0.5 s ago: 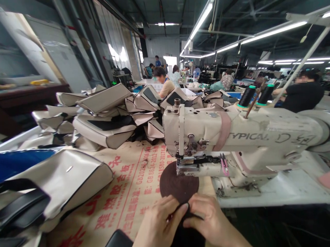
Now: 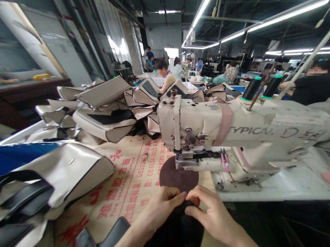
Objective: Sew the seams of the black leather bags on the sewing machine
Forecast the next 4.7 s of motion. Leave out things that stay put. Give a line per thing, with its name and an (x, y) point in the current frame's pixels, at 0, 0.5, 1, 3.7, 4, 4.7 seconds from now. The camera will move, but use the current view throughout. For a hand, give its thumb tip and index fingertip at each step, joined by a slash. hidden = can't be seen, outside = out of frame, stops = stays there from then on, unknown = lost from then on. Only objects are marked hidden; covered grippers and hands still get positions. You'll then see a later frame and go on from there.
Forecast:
black and beige leather bag with buckle strap: (176, 229) (183, 237) (182, 229) (138, 187) (134, 188) (131, 186)
left hand: (188, 192)/(177, 208) (171, 221)/(188, 201) (175, 209)/(188, 204) unknown
right hand: (188, 211)/(188, 204) (192, 202)/(192, 206) (190, 200)/(188, 202) (177, 163)/(173, 172) (177, 164)/(172, 169) (177, 162)/(170, 167)

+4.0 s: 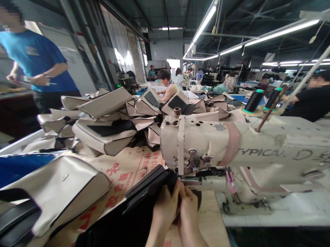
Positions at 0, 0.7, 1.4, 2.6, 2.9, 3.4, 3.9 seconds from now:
black and beige leather bag with buckle strap: (133, 214) (129, 210) (130, 207) (133, 199) (131, 200) (131, 204) (128, 207)
right hand: (180, 184)/(175, 189) (181, 181)/(173, 186) (178, 182)/(176, 192) (296, 195)/(299, 181) (286, 211)/(287, 196) (202, 200)/(198, 195) (180, 184)/(180, 186)

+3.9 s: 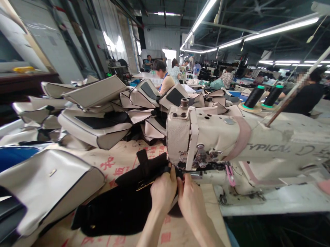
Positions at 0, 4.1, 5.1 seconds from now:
black and beige leather bag with buckle strap: (126, 204) outside outside
left hand: (172, 173)/(171, 177) (108, 223)/(117, 207) (98, 227)/outside
right hand: (181, 179)/(180, 181) (155, 211)/(153, 213) outside/(108, 245)

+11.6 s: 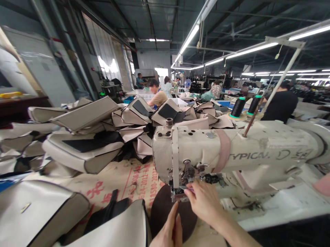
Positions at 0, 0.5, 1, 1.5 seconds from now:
right hand: (188, 189)/(187, 188) (189, 189)/(187, 188) (190, 195)/(189, 195) (191, 193)/(189, 193)

